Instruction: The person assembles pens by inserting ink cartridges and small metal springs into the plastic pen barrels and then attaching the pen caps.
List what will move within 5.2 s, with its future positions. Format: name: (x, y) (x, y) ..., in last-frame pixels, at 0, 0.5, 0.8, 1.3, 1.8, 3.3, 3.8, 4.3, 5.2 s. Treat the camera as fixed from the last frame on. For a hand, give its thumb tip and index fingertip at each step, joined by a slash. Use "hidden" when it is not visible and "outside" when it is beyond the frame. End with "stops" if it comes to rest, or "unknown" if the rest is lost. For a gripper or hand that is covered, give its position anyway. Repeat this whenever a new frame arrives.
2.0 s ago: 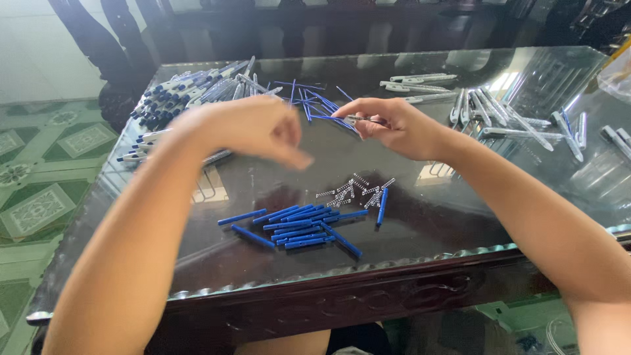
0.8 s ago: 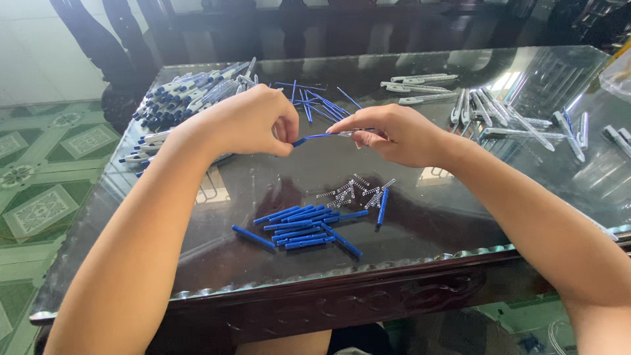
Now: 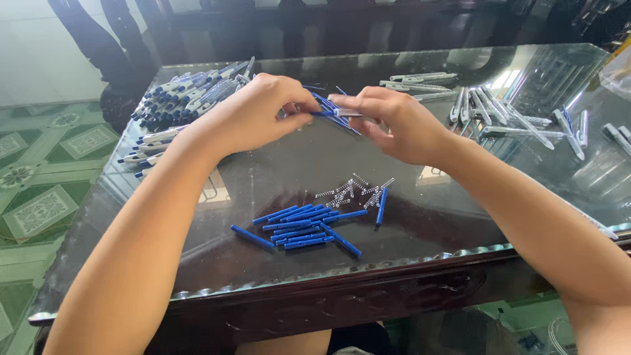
clear pen barrel with white clip: (361, 114) (358, 108) (357, 110) (351, 126) (197, 142) (209, 169) stops
clear pen barrel with white clip: (432, 96) (432, 96) (432, 96) (432, 96) (416, 98) (365, 135) (363, 125) (379, 126) (370, 115)
small metal spring: hidden hidden hidden hidden hidden (334, 137) (333, 115) hidden hidden
thin blue ink refill: hidden hidden hidden hidden (284, 120) hidden hidden hidden (288, 57)
left hand: (306, 118)/(314, 117) (317, 122)/(320, 117) (317, 109)/(308, 114) (326, 124)/(318, 123) (159, 143)/(158, 135) (323, 135)/(321, 139) (324, 116)/(324, 115) (290, 121)/(293, 118) (295, 90)/(294, 78)
right hand: (354, 122)/(332, 104) (353, 111)/(350, 101) (350, 114)/(349, 105) (341, 136)/(337, 120) (425, 103)/(408, 95) (353, 146)/(342, 140) (353, 125)/(339, 121) (363, 104)/(339, 98) (368, 98)/(336, 89)

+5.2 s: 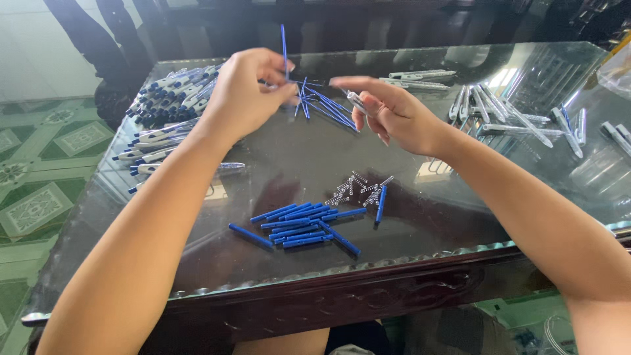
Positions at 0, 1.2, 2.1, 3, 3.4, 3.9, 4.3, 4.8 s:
clear pen barrel with white clip: (368, 111) (366, 103) (368, 127) (367, 124) (363, 120) (358, 117) stops
thin blue ink refill: (285, 52) (323, 83) (319, 135) (320, 131) (329, 125) hidden hidden hidden
blue plastic plunger tube: (274, 212) (274, 212) (286, 143) (288, 141) (307, 130) (316, 117) (325, 114) hidden
left hand: (292, 86)/(291, 74) (284, 201)/(285, 189) (271, 153)/(275, 148) (276, 151)/(279, 145) (292, 138)/(297, 135) (327, 127)/(320, 131) (323, 113)/(302, 121) (336, 116)/(317, 122)
right hand: (366, 94)/(334, 85) (363, 97)/(343, 91) (356, 126)/(334, 129) (359, 124)/(338, 125) (360, 117)/(341, 120) (346, 120)/(334, 105) stops

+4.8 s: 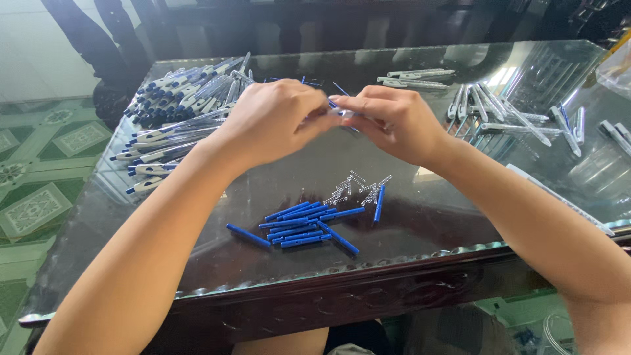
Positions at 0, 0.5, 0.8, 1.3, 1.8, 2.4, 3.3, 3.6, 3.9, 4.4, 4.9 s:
clear pen barrel with white clip: (353, 114) (228, 124) (186, 157) hidden hidden hidden hidden hidden hidden hidden hidden
clear pen barrel with white clip: (397, 85) (397, 85) (397, 85) (397, 85) (401, 102) (375, 130) (362, 131) (361, 128) (365, 106) (368, 87) (368, 76)
small metal spring: hidden hidden hidden hidden hidden (342, 172) (341, 133) hidden hidden hidden hidden
thin blue ink refill: (341, 89) (341, 89) (341, 89) (341, 89) (341, 89) (341, 89) (341, 89) (341, 89) (341, 94) (341, 98) (342, 70)
left hand: (333, 116)/(315, 122) (199, 117)/(184, 121) (151, 147)/(141, 135) (298, 158)/(290, 160) (312, 157)/(305, 159) (333, 176)/(331, 170) (333, 138)/(338, 137) (343, 125)/(338, 111) (345, 101)/(333, 97) (319, 117)/(316, 119) (315, 106)/(312, 120)
right hand: (346, 118)/(332, 102) (404, 87)/(397, 58) (412, 101)/(402, 79) (406, 98)/(396, 73) (400, 102)/(401, 97) (370, 133)/(361, 138) (355, 130)/(358, 144) (350, 136)/(348, 140) (348, 106)/(341, 121) (366, 103)/(373, 100) (370, 86)/(372, 92)

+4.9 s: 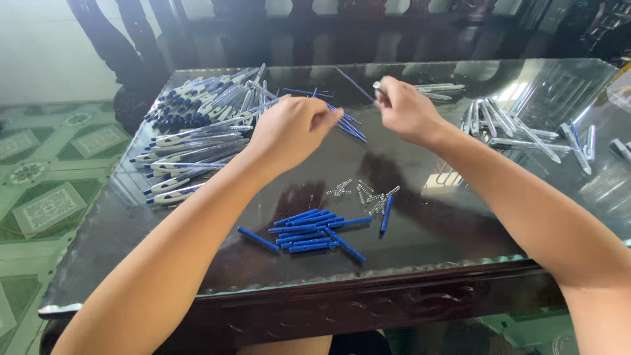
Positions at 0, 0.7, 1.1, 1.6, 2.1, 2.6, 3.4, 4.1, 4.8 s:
clear pen barrel with white clip: (382, 91) (383, 105) (372, 119) (382, 115) (378, 124) (381, 128) (379, 126) (375, 117) (360, 123)
thin blue ink refill: (357, 85) (340, 95) (339, 114) (336, 109) (334, 127) (335, 139) (332, 133) (339, 122) hidden
blue plastic plunger tube: (296, 217) (296, 217) (296, 217) (296, 217) (298, 204) (298, 151) (301, 140) (312, 129) (338, 116)
left hand: (329, 117)/(326, 130) (320, 95)/(316, 99) (330, 114)/(320, 115) (285, 202)/(271, 176) (278, 209)/(282, 202) (277, 161)/(281, 155) (281, 148)/(284, 146) (290, 133)/(291, 132) (338, 126)/(327, 128)
right hand: (382, 100)/(383, 105) (368, 109)/(349, 104) (351, 124)/(331, 107) (368, 118)/(356, 110) (364, 129)/(353, 127) (364, 136)/(351, 136) (363, 132)/(349, 130) (366, 122)/(352, 120) (351, 120)/(351, 116)

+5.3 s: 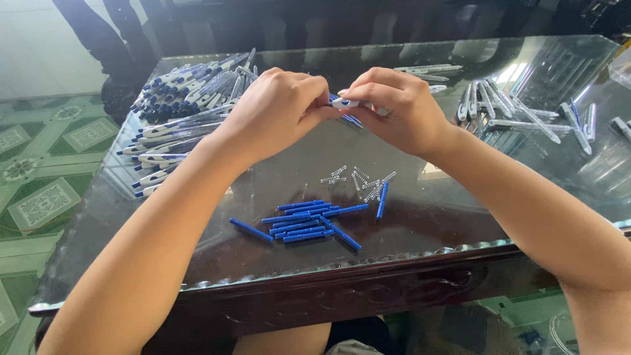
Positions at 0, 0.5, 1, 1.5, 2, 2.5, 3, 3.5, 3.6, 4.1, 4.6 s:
clear pen barrel with white clip: (355, 104) (241, 117) (202, 149) stops
clear pen barrel with white clip: (426, 77) (426, 77) (426, 77) (406, 86) hidden (380, 118) (367, 123) (368, 113) (365, 114) (366, 117) (353, 94)
small metal spring: hidden hidden hidden hidden (328, 165) (328, 144) (334, 132) (332, 114) (334, 113) hidden hidden
left hand: (332, 112)/(320, 112) (198, 104)/(177, 114) (186, 131)/(162, 123) (336, 189)/(330, 175) (325, 161)/(321, 154) (318, 145)/(316, 147) (325, 128)/(325, 132) (324, 113)/(327, 113) (328, 109)/(331, 109) (331, 103)/(333, 95) (308, 155)/(304, 155)
right hand: (347, 102)/(347, 103) (409, 70)/(405, 53) (405, 91)/(403, 64) (402, 94)/(407, 88) (385, 86)/(387, 94) (359, 129)/(354, 134) (354, 129)/(348, 138) (354, 123)/(353, 135) (352, 120)/(352, 136) (351, 111)/(328, 120) (348, 119)/(371, 111)

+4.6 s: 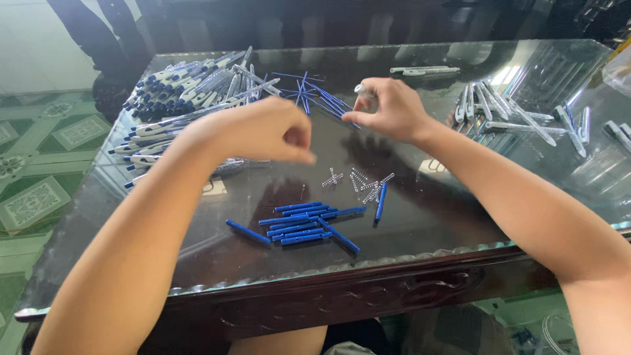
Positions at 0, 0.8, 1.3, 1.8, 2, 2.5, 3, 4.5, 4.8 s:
clear pen barrel with white clip: (365, 94) (368, 100) (375, 93) (384, 94) (385, 93) (385, 91) (386, 93) (391, 78) (386, 90)
thin blue ink refill: hidden (335, 116) (335, 109) (331, 124) (331, 124) (331, 127) (332, 127) (347, 103) (340, 100)
blue plastic plunger tube: (298, 206) (300, 188) (288, 139) (286, 132) (285, 132) (284, 132) (285, 131) (308, 118) (304, 115)
blue plastic plunger tube: (305, 211) (304, 187) stops
left hand: (306, 155)/(302, 155) (280, 201)/(280, 190) (268, 148)/(284, 137) (265, 138)/(281, 139) (266, 137)/(278, 138) (264, 138)/(278, 138) (262, 136)/(279, 137) (304, 125)/(317, 122) (301, 121)/(313, 117)
right hand: (346, 119)/(369, 112) (363, 122)/(366, 118) (369, 118)/(375, 114) (366, 123)/(395, 109) (366, 123)/(396, 108) (368, 124)/(398, 108) (368, 125)/(400, 107) (382, 95)/(401, 95) (377, 99)/(367, 110)

